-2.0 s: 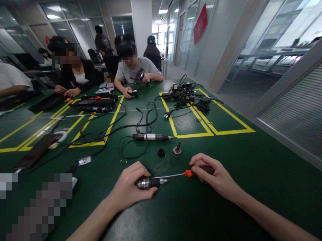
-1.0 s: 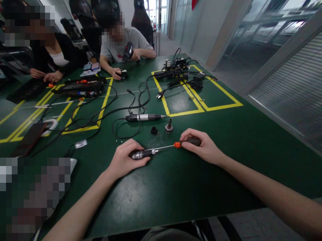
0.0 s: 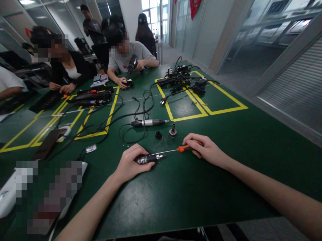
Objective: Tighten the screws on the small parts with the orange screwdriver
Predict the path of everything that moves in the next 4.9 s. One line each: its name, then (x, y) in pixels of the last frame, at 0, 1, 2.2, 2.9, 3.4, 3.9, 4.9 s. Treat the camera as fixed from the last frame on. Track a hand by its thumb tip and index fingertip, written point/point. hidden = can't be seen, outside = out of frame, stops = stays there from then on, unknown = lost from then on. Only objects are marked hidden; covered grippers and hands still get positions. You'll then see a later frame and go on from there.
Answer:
right hand: (184, 140)/(184, 147) (183, 143)/(184, 145) (184, 140)/(185, 148) (180, 152)/(182, 150) stops

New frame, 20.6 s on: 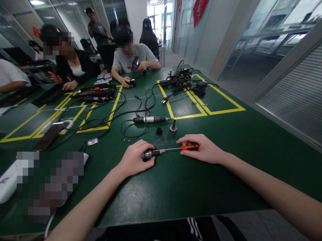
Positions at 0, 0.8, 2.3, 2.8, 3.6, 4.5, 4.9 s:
orange and black screwdriver: (183, 148) (182, 146) (182, 141) (183, 144) stops
right hand: (180, 152)/(175, 145) (181, 146)/(176, 139) (184, 140)/(183, 136) (183, 141)/(183, 140) (184, 139)/(182, 138) (183, 137)/(183, 144) (183, 140)/(184, 145)

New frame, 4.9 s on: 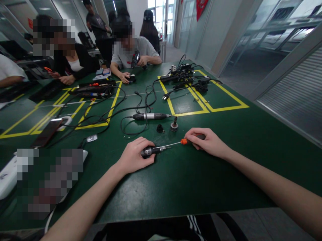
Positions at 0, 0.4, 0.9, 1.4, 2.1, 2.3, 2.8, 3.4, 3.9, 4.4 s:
left hand: (152, 154)/(155, 150) (152, 154)/(155, 150) (152, 153)/(154, 150) (152, 154)/(154, 150) (151, 153)/(153, 150) (150, 153)/(152, 150) (151, 156)/(155, 152) (151, 156)/(156, 150) (150, 156)/(154, 151) (148, 149)/(149, 146)
right hand: (184, 137)/(185, 142) (184, 141)/(183, 137) (184, 139)/(183, 139) (184, 136)/(182, 138) (184, 139)/(183, 138) (184, 139)/(183, 140) (184, 143)/(182, 145) (184, 141)/(183, 148) (182, 136)/(183, 143) (176, 141)/(178, 144)

